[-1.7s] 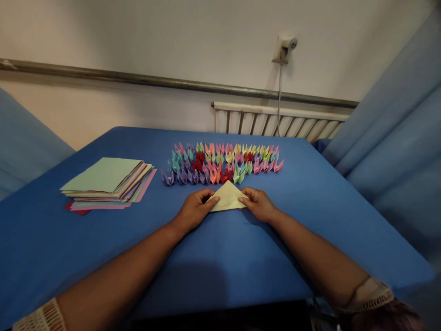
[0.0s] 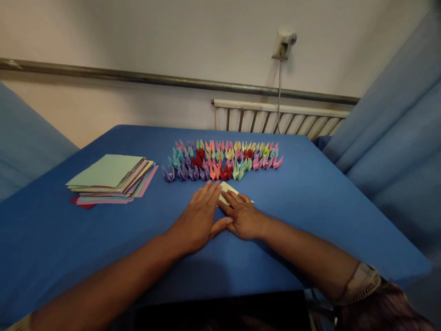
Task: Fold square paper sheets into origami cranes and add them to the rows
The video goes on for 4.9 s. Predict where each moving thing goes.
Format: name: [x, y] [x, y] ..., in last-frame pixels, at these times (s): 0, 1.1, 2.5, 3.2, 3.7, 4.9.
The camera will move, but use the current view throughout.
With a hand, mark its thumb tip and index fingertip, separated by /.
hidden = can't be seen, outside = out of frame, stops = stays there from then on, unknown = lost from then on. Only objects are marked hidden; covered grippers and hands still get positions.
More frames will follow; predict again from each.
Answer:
pale yellow origami paper: [227, 193] [232, 196] [229, 206] [234, 207] [231, 199] [229, 193]
left hand: [230, 220]/[223, 189] [234, 221]/[234, 194] [224, 195]/[219, 185] [223, 234]/[239, 211] [220, 201]/[220, 187] [223, 191]/[220, 189]
right hand: [219, 225]/[216, 201] [250, 207]/[257, 198] [240, 202]/[237, 197] [246, 199]/[242, 184] [244, 209]/[239, 194] [241, 195]/[247, 193]

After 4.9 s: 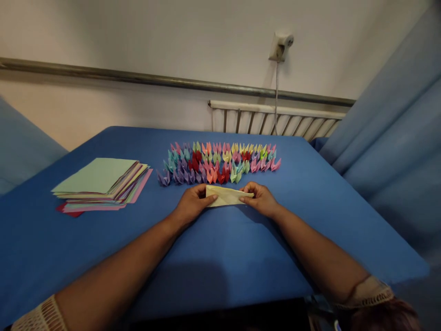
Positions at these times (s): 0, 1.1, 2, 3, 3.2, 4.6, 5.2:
pale yellow origami paper: [227, 197] [226, 199] [224, 197] [224, 198] [224, 197] [224, 202] [230, 214]
left hand: [221, 196]/[218, 193] [213, 197]/[210, 203] [238, 221]/[235, 194] [231, 231]/[225, 200] [230, 242]/[226, 209] [220, 207]/[226, 201] [218, 216]/[227, 201]
right hand: [239, 199]/[246, 196] [242, 193]/[241, 190] [222, 225]/[223, 197] [224, 226]/[225, 200] [226, 229]/[228, 200] [232, 221]/[231, 218] [245, 206]/[236, 205]

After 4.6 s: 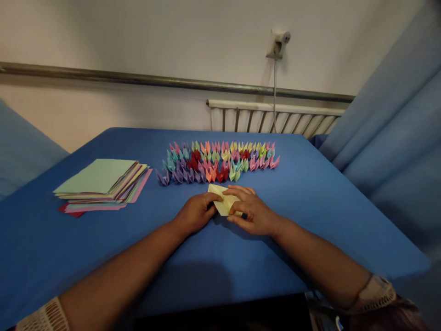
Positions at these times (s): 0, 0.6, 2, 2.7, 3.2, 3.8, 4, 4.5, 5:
pale yellow origami paper: [223, 200] [230, 212] [228, 199] [230, 200] [230, 199] [226, 195] stops
left hand: [219, 206]/[225, 199] [218, 214]/[226, 199] [236, 237]/[239, 208] [228, 215]/[232, 211] [226, 215]/[231, 209] [217, 193]/[213, 184] [218, 194]/[214, 189] [215, 191]/[213, 189] [234, 220]/[237, 196]
right hand: [231, 219]/[230, 216] [244, 205]/[235, 203] [243, 199]/[242, 187] [238, 202]/[245, 189] [238, 203]/[240, 189] [238, 197]/[244, 193] [237, 195]/[241, 192] [240, 189]/[240, 194] [240, 191]/[239, 194]

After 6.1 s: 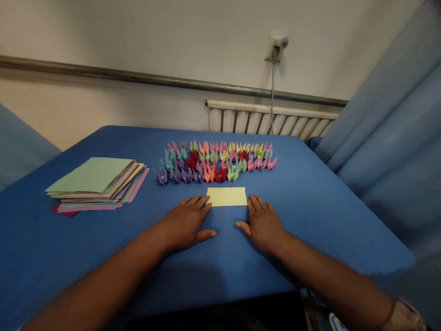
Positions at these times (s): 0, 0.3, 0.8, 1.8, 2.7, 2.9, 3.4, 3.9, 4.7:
pale yellow origami paper: [227, 197] [226, 196] [226, 194] [227, 197] [222, 188] [223, 188] [228, 193] [224, 202] [226, 196]
left hand: [217, 236]/[214, 207] [219, 239]/[212, 207] [235, 222]/[231, 193] [220, 206]/[222, 196] [213, 190]/[212, 192] [213, 191]/[212, 192] [218, 198]/[219, 197] [223, 202]/[224, 199] [222, 200]/[216, 200]
right hand: [236, 222]/[247, 201] [223, 211]/[231, 189] [222, 210]/[224, 192] [236, 198]/[239, 186] [237, 190]/[241, 198] [238, 190]/[234, 190] [234, 196]/[232, 194] [225, 206]/[227, 210] [231, 211]/[224, 203]

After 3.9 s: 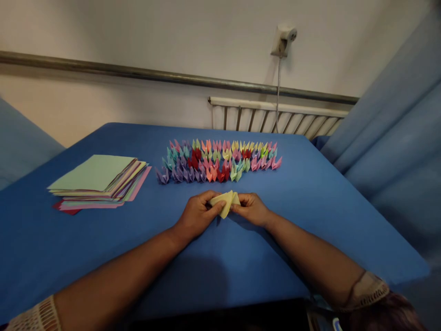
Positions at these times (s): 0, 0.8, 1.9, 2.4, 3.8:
left hand: [226, 203]/[226, 199] [224, 201]/[218, 201] [220, 196]/[219, 192] [216, 198]/[218, 195] [219, 206]/[214, 208]
right hand: [227, 207]/[229, 210] [234, 213]/[226, 204] [230, 198]/[233, 200] [232, 205]/[229, 193] [231, 211]/[233, 213]

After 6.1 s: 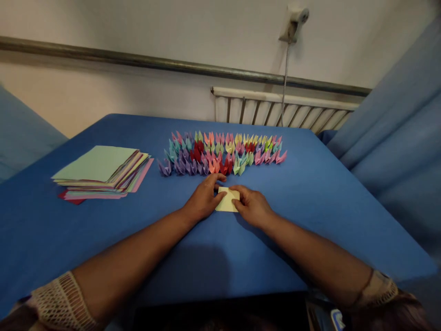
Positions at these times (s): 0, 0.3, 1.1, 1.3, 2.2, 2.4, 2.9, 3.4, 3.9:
left hand: [224, 193]/[227, 180] [226, 201]/[227, 203] [227, 214]/[225, 208] [227, 211]/[225, 209] [218, 206]/[221, 208] [217, 207]/[222, 205] [228, 206]/[231, 206] [228, 220]/[230, 209] [230, 216]/[233, 212]
right hand: [234, 202]/[229, 191] [243, 213]/[232, 197] [240, 209]/[234, 204] [238, 205]/[237, 205] [237, 200]/[234, 197] [238, 202]/[226, 195] [236, 204]/[228, 199] [234, 205]/[233, 202] [239, 215]/[232, 204]

